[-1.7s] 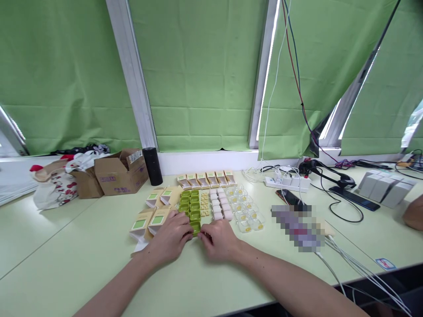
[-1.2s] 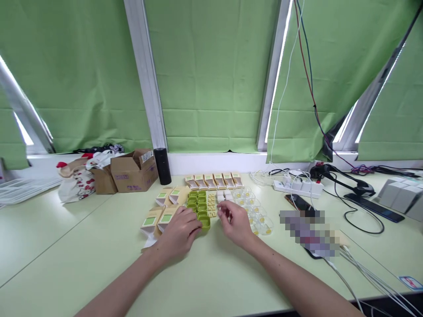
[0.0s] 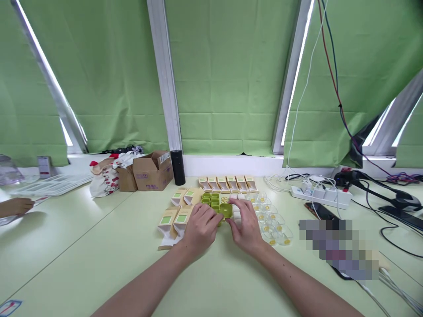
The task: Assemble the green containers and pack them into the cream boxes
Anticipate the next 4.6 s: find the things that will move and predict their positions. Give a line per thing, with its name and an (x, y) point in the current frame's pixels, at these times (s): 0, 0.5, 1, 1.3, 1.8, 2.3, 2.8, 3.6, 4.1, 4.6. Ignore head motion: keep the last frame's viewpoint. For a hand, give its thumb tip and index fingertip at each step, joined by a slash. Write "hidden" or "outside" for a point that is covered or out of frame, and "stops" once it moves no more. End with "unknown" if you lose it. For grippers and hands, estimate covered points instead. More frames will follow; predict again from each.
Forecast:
green square container: (225, 210) (227, 205) (226, 212) (226, 213) (225, 214) (212, 200) (208, 200) (211, 200) (213, 202) (214, 204)
left hand: (217, 217)/(224, 219) (215, 214)/(218, 203) (220, 219)/(225, 204) (221, 219)/(226, 204) (219, 220)/(229, 206) (216, 206)/(210, 193) (205, 200)/(209, 199) (209, 202)/(211, 195) (213, 203)/(213, 196) (213, 204)/(214, 197)
right hand: (231, 217)/(229, 201) (232, 208)/(232, 202) (233, 204)/(232, 219) (233, 204)/(232, 219) (234, 205)/(230, 217) (231, 218)/(228, 222) (230, 228)/(228, 230) (236, 214)/(226, 214) (236, 202)/(234, 203) (240, 200)/(240, 207)

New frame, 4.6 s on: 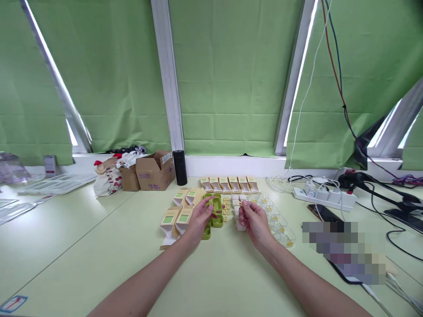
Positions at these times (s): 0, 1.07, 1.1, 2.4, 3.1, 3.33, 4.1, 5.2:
green square container: (215, 204) (223, 211) (223, 211) (226, 215) (226, 214) (227, 213) (229, 210) (226, 213)
small pale yellow insert: (241, 203) (230, 211) (230, 211) hidden hidden hidden hidden hidden
left hand: (215, 205)/(216, 198) (222, 211)/(224, 204) (222, 211)/(225, 204) (227, 217)/(230, 208) (228, 218)/(230, 208) (227, 216)/(229, 207) (226, 211)/(222, 210) (224, 210)/(221, 213)
right hand: (242, 201)/(242, 208) (233, 211)/(230, 209) (233, 211)/(230, 209) (233, 215)/(227, 218) (232, 215)/(228, 221) (233, 218)/(225, 215) (233, 216)/(230, 201) (231, 219)/(226, 206)

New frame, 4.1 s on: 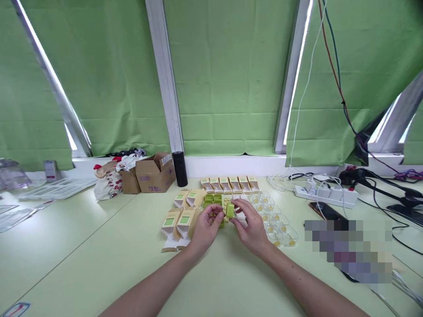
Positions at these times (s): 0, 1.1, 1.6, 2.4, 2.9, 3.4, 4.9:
right hand: (234, 217)/(231, 202) (232, 220)/(227, 207) (232, 220)/(228, 206) (233, 219)/(229, 205) (236, 218)/(230, 201) (233, 220)/(225, 214) (234, 219)/(224, 215)

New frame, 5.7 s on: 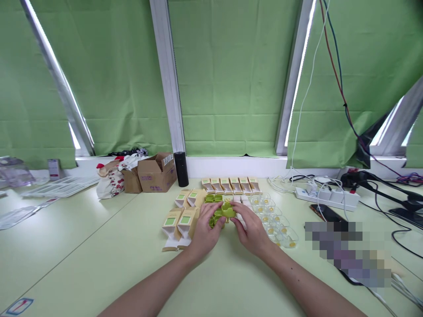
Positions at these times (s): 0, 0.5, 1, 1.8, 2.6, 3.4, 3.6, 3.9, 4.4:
green square container: (228, 210) (229, 210) (229, 211) (220, 209) stops
white rounded cube: hidden hidden hidden hidden (241, 226) (238, 207) stops
left hand: (225, 216)/(224, 203) (224, 216)/(225, 207) (225, 216)/(223, 204) (226, 218)/(221, 202) (221, 215)/(213, 201) (222, 217)/(213, 202) stops
right hand: (235, 217)/(230, 209) (235, 216)/(231, 205) (233, 219)/(231, 206) (241, 215)/(235, 211) (246, 229)/(243, 223) (240, 207)/(239, 207) (239, 209)/(238, 207) (240, 209)/(237, 206) (238, 213)/(239, 204)

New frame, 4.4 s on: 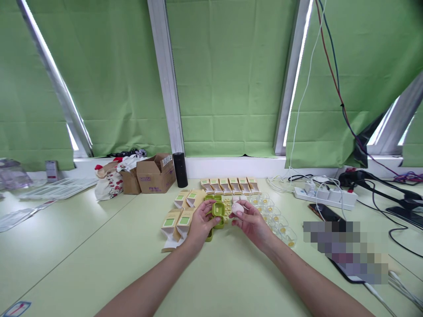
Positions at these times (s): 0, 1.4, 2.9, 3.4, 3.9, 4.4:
green square container: (218, 210) (221, 212) (222, 218) (222, 218) (226, 212) (225, 209)
white rounded cube: (237, 208) (232, 211) (231, 216) (229, 216) (232, 211) (229, 213)
left hand: (223, 219)/(215, 203) (222, 220)/(220, 204) (225, 225)/(225, 210) (227, 225)/(226, 210) (225, 218)/(224, 202) (225, 219)/(223, 202)
right hand: (237, 213)/(238, 204) (232, 212)/(232, 209) (230, 213)/(226, 209) (229, 212)/(225, 210) (231, 209)/(229, 207) (229, 213)/(232, 215)

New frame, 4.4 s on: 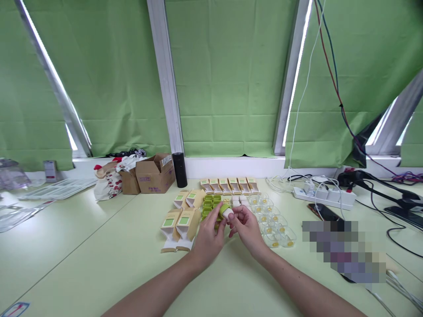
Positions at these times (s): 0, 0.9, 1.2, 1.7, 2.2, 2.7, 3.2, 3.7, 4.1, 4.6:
green square container: (224, 210) (223, 218) (223, 217) (224, 217) (222, 216) (225, 217) (225, 212) (226, 215) (225, 213) (221, 212)
right hand: (228, 214)/(232, 215) (228, 224)/(222, 210) (230, 223)/(223, 211) (230, 224)/(223, 208) (231, 223)/(223, 211) (231, 222)/(227, 206) (230, 216)/(231, 203) (232, 208)/(229, 211) (235, 207)/(231, 217) (235, 206)/(231, 218)

